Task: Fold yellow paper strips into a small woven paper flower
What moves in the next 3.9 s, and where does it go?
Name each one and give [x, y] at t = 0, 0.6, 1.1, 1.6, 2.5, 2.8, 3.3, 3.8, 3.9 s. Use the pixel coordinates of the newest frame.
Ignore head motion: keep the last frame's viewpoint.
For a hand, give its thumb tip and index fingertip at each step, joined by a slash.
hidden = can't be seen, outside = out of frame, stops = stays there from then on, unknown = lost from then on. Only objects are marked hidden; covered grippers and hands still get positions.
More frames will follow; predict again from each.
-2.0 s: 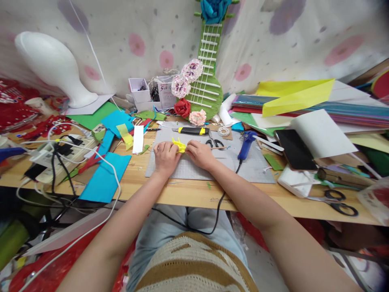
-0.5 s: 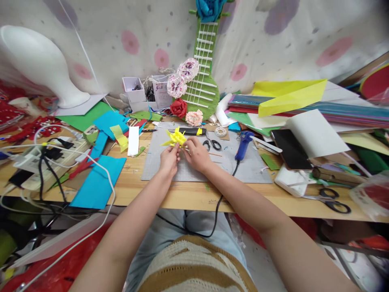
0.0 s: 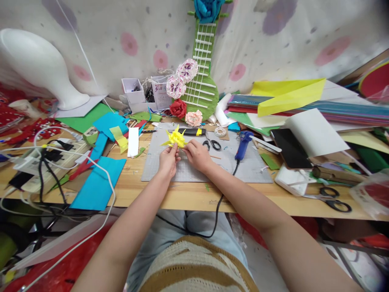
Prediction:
yellow paper flower: [176, 138] [175, 136] [173, 141] [170, 144] [170, 144] [172, 139] [167, 143] [165, 144] [164, 144]
thin wooden stick: [212, 157] [211, 158] [194, 149] [190, 151] [196, 140] [195, 141] [184, 150] [195, 150] [195, 150]
left hand: [178, 141]/[177, 148] [177, 139]/[176, 146] [170, 140]/[166, 146] [152, 141]/[151, 140] [184, 158]/[184, 153] [178, 155]/[180, 151] [161, 158]/[165, 143] [167, 160]/[166, 151] [168, 162]/[167, 153]
right hand: [183, 149]/[183, 151] [183, 149]/[183, 151] [196, 150]/[197, 151] [191, 151]/[191, 151] [198, 141]/[196, 140] [195, 141]/[195, 140] [184, 151]/[182, 152] [172, 155]/[170, 156] [172, 155]/[170, 157]

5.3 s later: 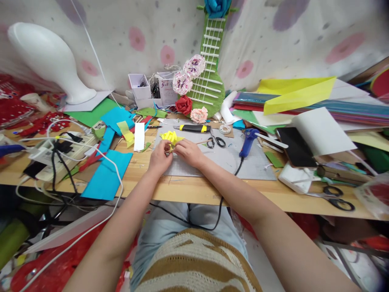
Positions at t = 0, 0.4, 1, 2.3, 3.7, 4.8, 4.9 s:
yellow paper flower: [170, 138] [170, 138] [170, 138] [169, 139] [178, 137] stops
left hand: [170, 154]/[171, 144] [170, 152]/[169, 143] [172, 152]/[171, 145] [168, 152]/[170, 146] [175, 152]/[177, 148] [179, 152]/[177, 153] [179, 152]/[177, 153]

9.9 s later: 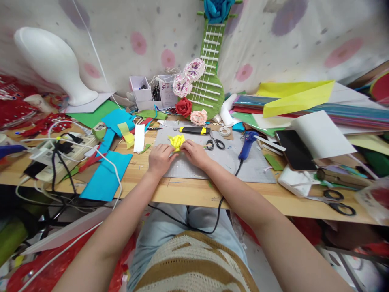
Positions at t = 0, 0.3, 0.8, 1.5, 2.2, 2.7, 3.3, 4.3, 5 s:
left hand: [178, 153]/[174, 151] [178, 152]/[173, 154] [178, 152]/[174, 150] [176, 152]/[173, 150] [179, 145]/[183, 142] [178, 143]/[184, 144] [181, 148]/[182, 147] [177, 152]/[176, 149] [180, 147]/[179, 148]

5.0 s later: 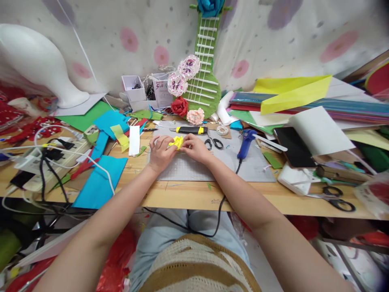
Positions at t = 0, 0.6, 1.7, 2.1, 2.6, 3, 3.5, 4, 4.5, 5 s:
yellow paper flower: [177, 142] [176, 142] [176, 143] [175, 143] [175, 143] [176, 143] [176, 143] [172, 144] [165, 146] [173, 143]
left hand: [177, 148]/[176, 150] [175, 149]/[174, 150] [174, 149]/[173, 149] [174, 148]/[171, 150] [175, 149]/[173, 150] [175, 150]/[174, 150] [174, 147]/[172, 150] [168, 146]/[167, 146] [152, 151]/[151, 138] [160, 150]/[156, 139]
right hand: [180, 149]/[180, 151] [179, 150]/[176, 149] [179, 148]/[179, 150] [179, 149]/[179, 149] [178, 149]/[177, 150] [179, 150]/[178, 150] [178, 150]/[177, 150] [192, 148]/[193, 148] [191, 152]/[192, 153] [187, 154]/[188, 154]

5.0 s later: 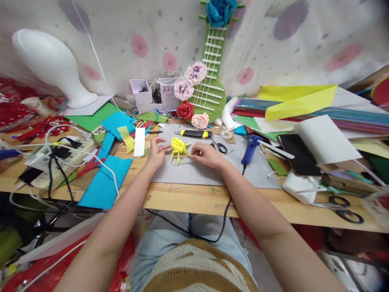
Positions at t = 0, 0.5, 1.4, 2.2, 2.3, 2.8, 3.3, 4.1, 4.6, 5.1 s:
thin wooden stick: [191, 156] [190, 157] [193, 154] hidden hidden hidden [184, 152] [188, 156] [185, 152] [184, 153]
left hand: [164, 152]/[161, 141] [156, 151]/[154, 144] [171, 155]/[172, 148] [159, 151]/[159, 141] [164, 155]/[162, 143] [172, 155]/[172, 146] [175, 158]/[176, 150] [178, 164]/[183, 159] [176, 157]/[176, 148] [176, 160]/[177, 148]
right hand: [191, 157]/[192, 157] [191, 158]/[193, 158] [193, 153]/[197, 153] [179, 158]/[180, 150] [174, 159]/[173, 150] [181, 153]/[184, 149] [183, 152]/[183, 152] [186, 158]/[185, 156] [185, 153]/[184, 151] [183, 154]/[177, 154]

